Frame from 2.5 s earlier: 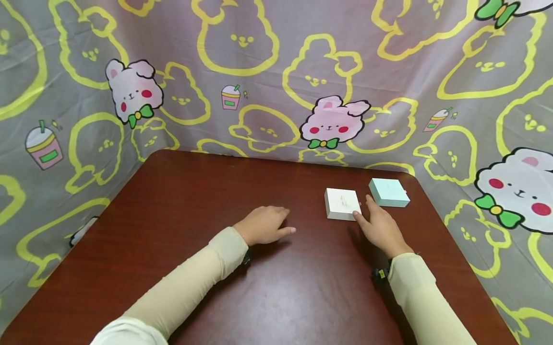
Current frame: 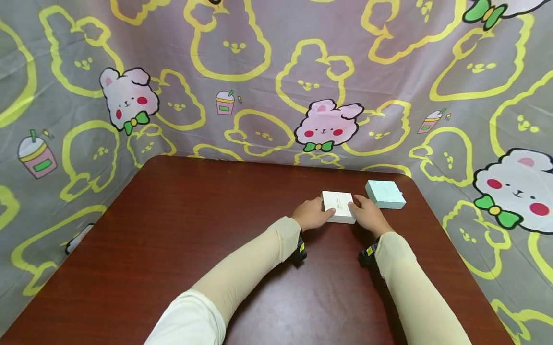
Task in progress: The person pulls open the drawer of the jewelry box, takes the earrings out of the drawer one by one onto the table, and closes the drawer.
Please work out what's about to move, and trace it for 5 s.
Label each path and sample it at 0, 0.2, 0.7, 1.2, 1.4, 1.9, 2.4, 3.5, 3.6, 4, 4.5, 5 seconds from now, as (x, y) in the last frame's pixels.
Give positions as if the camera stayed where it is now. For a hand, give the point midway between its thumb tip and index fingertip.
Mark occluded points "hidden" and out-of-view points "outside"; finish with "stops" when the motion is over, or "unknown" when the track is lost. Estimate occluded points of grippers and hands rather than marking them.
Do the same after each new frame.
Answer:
white jewelry box with sliding drawer: (339, 206) (339, 206) (338, 206) (337, 208) (337, 209) (334, 210) (331, 212) (322, 215) (321, 215) (319, 217) (315, 218) (311, 218)
left hand: (329, 207) (328, 207) (327, 208) (326, 210) (326, 212) (324, 213) (320, 215) (311, 217) (309, 217) (307, 217) (303, 217) (300, 218)
right hand: (353, 199) (352, 199) (351, 199) (350, 202) (350, 203) (347, 204) (343, 206) (335, 210) (334, 210) (331, 211) (325, 215) (321, 217)

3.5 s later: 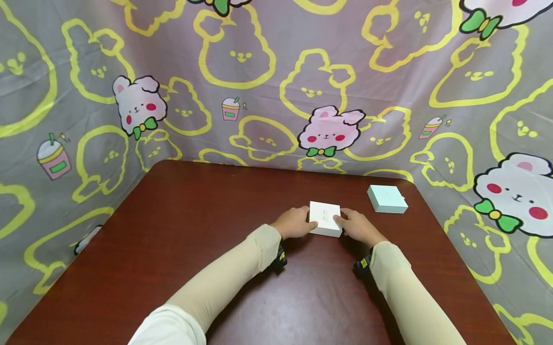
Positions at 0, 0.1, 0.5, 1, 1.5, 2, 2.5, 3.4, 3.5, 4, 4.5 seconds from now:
white jewelry box with sliding drawer: (325, 218) (324, 218) (321, 219) (317, 221) (314, 221) (309, 223) (305, 225) (296, 226) (296, 226) (293, 228) (288, 229)
left hand: (313, 220) (312, 220) (310, 219) (306, 220) (303, 220) (299, 221) (294, 223) (286, 228) (285, 228) (282, 229) (277, 231)
right hand: (337, 213) (336, 213) (333, 214) (327, 218) (324, 220) (318, 223) (314, 224) (305, 225) (305, 226) (302, 230) (297, 229)

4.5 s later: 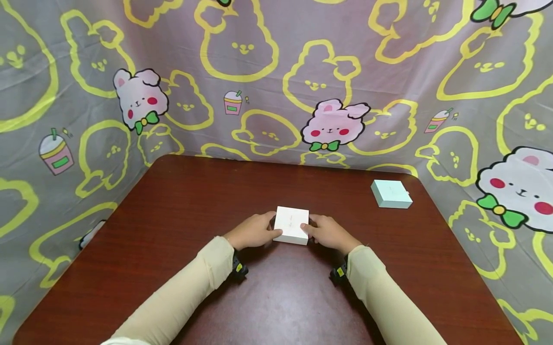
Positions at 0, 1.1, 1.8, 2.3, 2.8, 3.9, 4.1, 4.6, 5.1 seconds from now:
white jewelry box with sliding drawer: (291, 225) (281, 227) (275, 229) (270, 231) (266, 233) (258, 234) (256, 235) (250, 236) (245, 237)
left hand: (280, 227) (269, 227) (263, 230) (258, 231) (254, 232) (245, 234) (243, 234) (238, 237) (233, 237)
right hand: (300, 225) (291, 232) (286, 233) (282, 234) (278, 236) (268, 238) (266, 238) (263, 241) (259, 243)

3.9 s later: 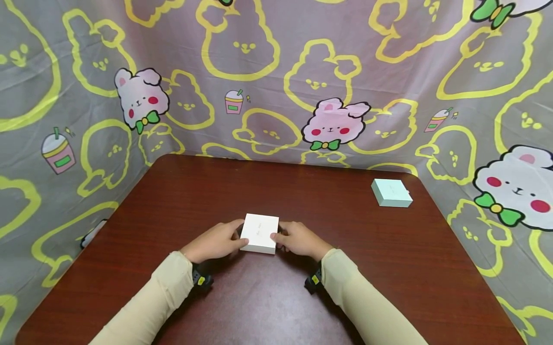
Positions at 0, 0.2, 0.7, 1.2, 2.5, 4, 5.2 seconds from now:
white jewelry box with sliding drawer: (259, 233) (257, 234) (252, 235) (247, 236) (232, 237) (225, 238) (226, 239)
left hand: (247, 233) (245, 233) (240, 235) (235, 236) (219, 236) (212, 232) (219, 226)
right hand: (270, 237) (267, 237) (264, 240) (260, 242) (246, 243) (240, 244) (241, 238)

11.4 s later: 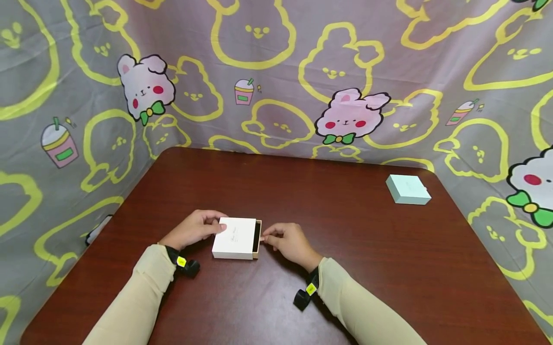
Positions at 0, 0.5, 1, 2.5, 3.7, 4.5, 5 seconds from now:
right hand: (262, 239) (264, 239) (266, 241) (271, 241) (278, 242) stops

